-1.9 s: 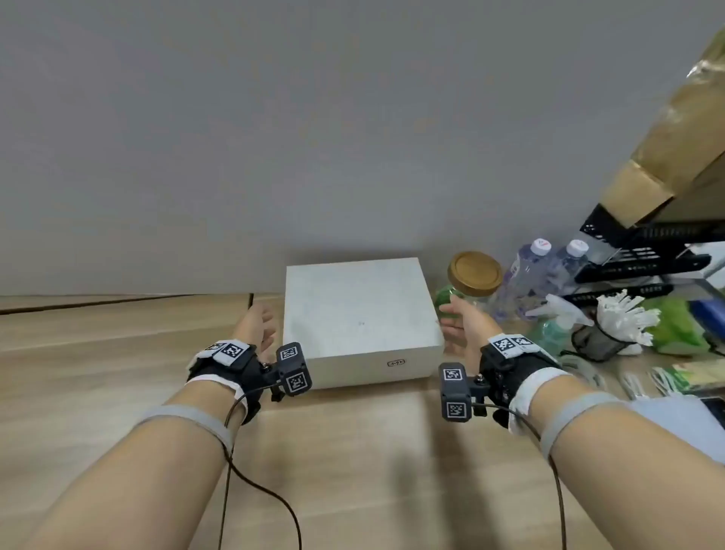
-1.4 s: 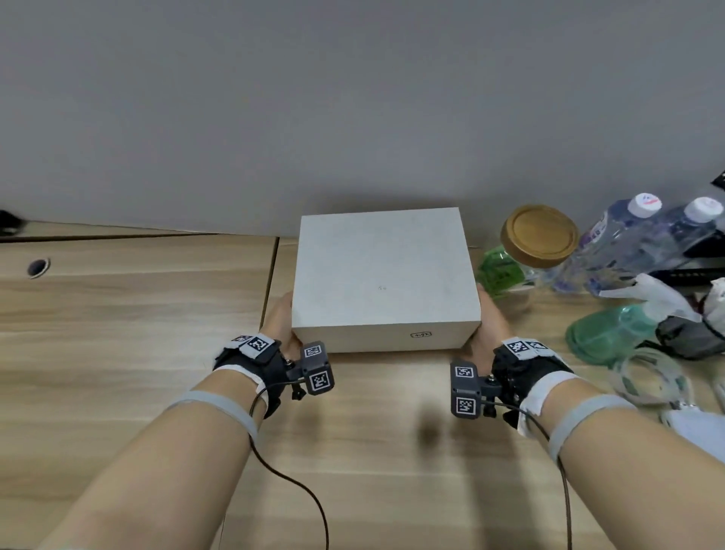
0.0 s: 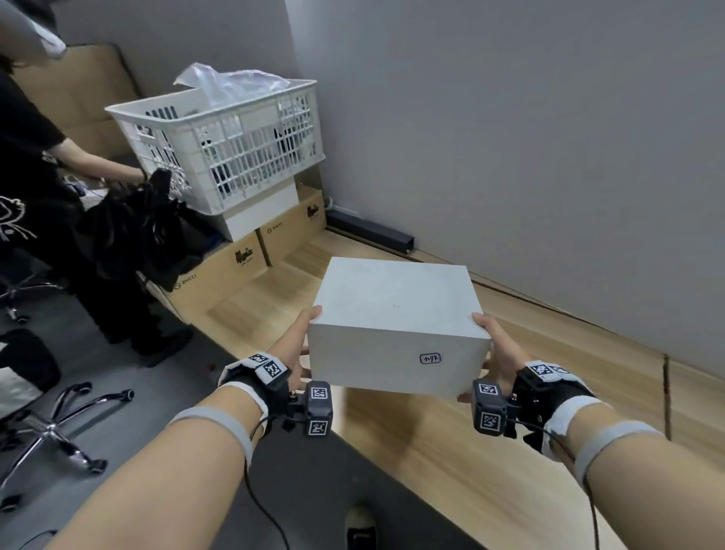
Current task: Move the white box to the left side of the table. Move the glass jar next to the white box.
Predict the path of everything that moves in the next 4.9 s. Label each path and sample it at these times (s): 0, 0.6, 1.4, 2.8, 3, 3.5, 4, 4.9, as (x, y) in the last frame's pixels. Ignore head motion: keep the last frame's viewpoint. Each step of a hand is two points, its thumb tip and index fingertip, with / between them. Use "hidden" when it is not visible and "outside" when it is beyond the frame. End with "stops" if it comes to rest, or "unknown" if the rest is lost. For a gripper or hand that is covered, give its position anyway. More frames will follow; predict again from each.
white box: (398, 325) (337, 269) (330, 234) hidden hidden hidden hidden hidden
left hand: (324, 305)/(326, 326) (282, 240)/(289, 268) (292, 223)/(300, 248) outside outside outside outside outside
right hand: (467, 317)/(461, 343) (382, 270)/(376, 293) (350, 239)/(349, 254) outside unknown

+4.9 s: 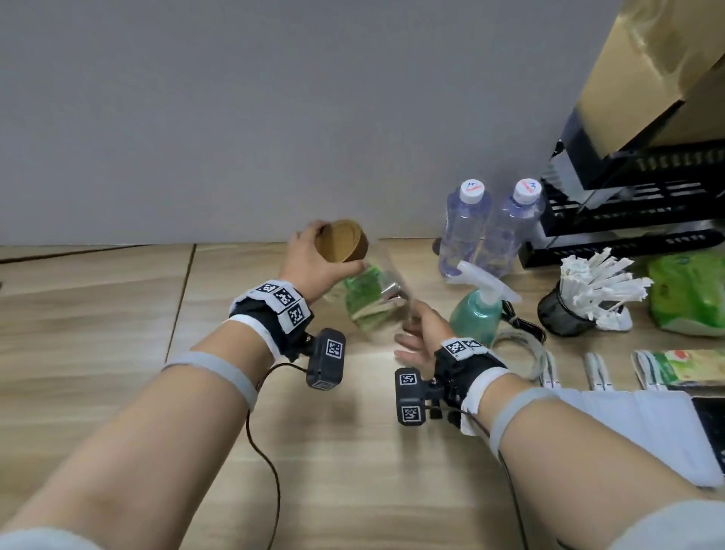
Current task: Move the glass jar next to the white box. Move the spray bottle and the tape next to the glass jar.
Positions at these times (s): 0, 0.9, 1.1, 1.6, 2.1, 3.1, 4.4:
glass jar with wooden lid: (362, 278) outside outside outside outside outside hidden
left hand: (370, 266)/(331, 228) outside outside outside outside outside outside
right hand: (406, 300)/(399, 314) outside outside outside outside outside outside

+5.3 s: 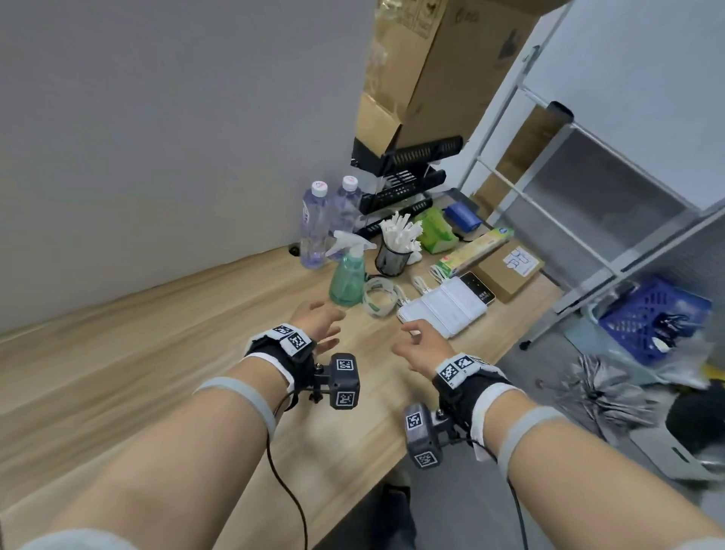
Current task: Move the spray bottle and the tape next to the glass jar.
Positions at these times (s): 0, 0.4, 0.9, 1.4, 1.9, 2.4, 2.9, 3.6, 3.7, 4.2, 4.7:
green spray bottle: (349, 272) (353, 270) (306, 290) outside hidden hidden hidden hidden hidden hidden hidden
roll of clear tape: (381, 296) (380, 292) (353, 303) (142, 453) outside outside outside outside outside outside outside
left hand: (344, 317)/(328, 305) (363, 282)/(333, 269) (322, 284)/(289, 293) outside unknown
right hand: (392, 349)/(400, 332) (378, 304)/(389, 272) (351, 310)/(354, 281) (137, 494)/(133, 413) outside unknown

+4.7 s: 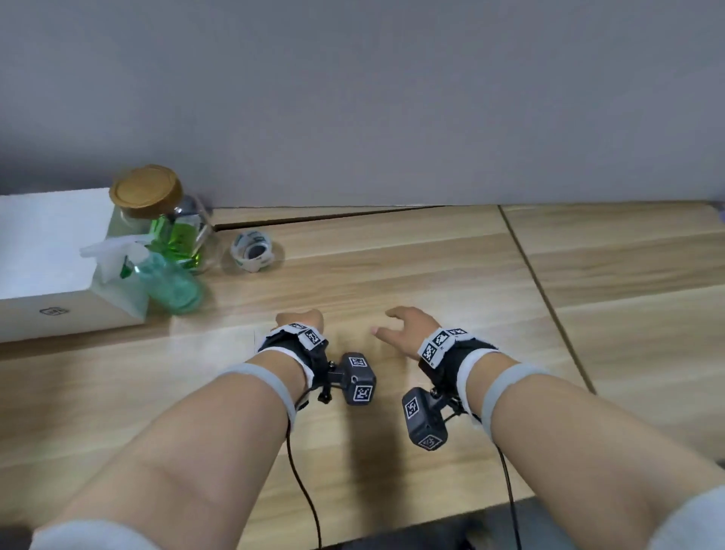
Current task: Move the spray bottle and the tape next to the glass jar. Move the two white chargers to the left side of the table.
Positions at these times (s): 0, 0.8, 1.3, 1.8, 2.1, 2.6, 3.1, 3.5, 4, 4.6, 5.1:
white charger: outside outside outside outside outside outside outside outside outside outside (1, 503)
white charger: outside outside outside outside outside outside outside (659, 442) (426, 509) (235, 461) (142, 451)
left hand: (317, 338)/(309, 328) outside outside outside outside outside outside/(709, 376) outside outside (126, 536)/(114, 549) (16, 502)/outside
right hand: (372, 327)/(389, 312) outside outside outside outside outside outside (702, 478)/(645, 417) (438, 549)/(420, 478) (222, 482)/(241, 449) (114, 461)/(154, 439)

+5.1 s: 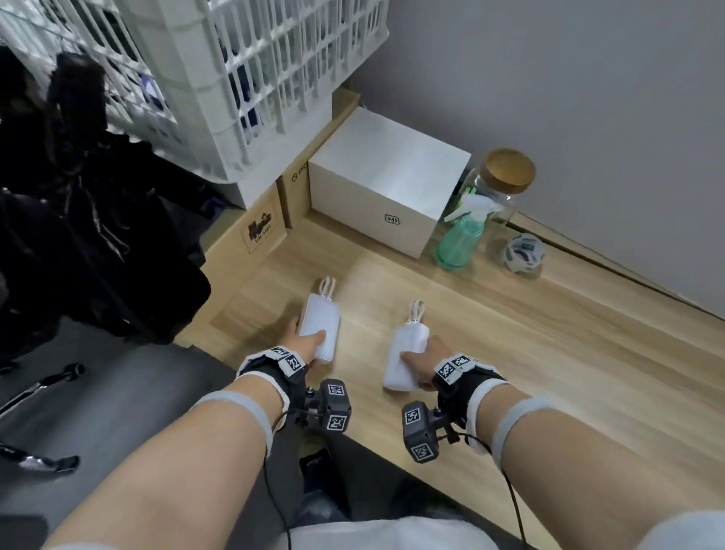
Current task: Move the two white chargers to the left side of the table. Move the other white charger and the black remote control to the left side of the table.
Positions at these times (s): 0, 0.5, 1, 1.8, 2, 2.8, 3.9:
white charger: (319, 327) (310, 261) (297, 245) (298, 243) (297, 250) stops
white charger: (406, 356) (364, 280) (326, 259) stops
left hand: (326, 333)/(304, 323) (310, 278)/(293, 262) (303, 269)/(293, 244) (316, 264)/(294, 253) (354, 284)/(347, 285) outside outside
right hand: (400, 352)/(416, 354) (362, 296)/(383, 283) (332, 272)/(344, 253) (362, 273)/(380, 254) (424, 298)/(442, 284) outside outside

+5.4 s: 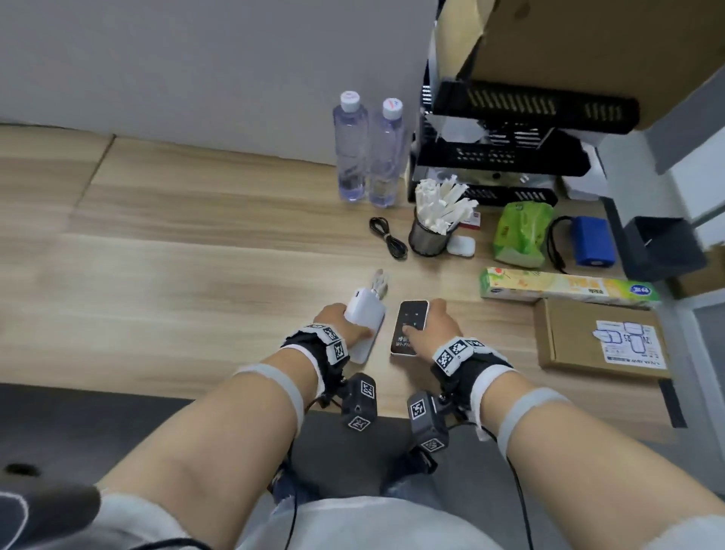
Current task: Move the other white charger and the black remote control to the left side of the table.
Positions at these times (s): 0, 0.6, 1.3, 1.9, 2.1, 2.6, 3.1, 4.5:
white charger: (364, 323) outside outside outside outside outside outside outside
black remote control: (410, 327) outside outside outside outside outside outside outside
left hand: (372, 330)/(353, 321) outside outside outside outside outside outside outside
right hand: (408, 328)/(429, 314) outside/(5, 276) outside outside outside outside outside outside

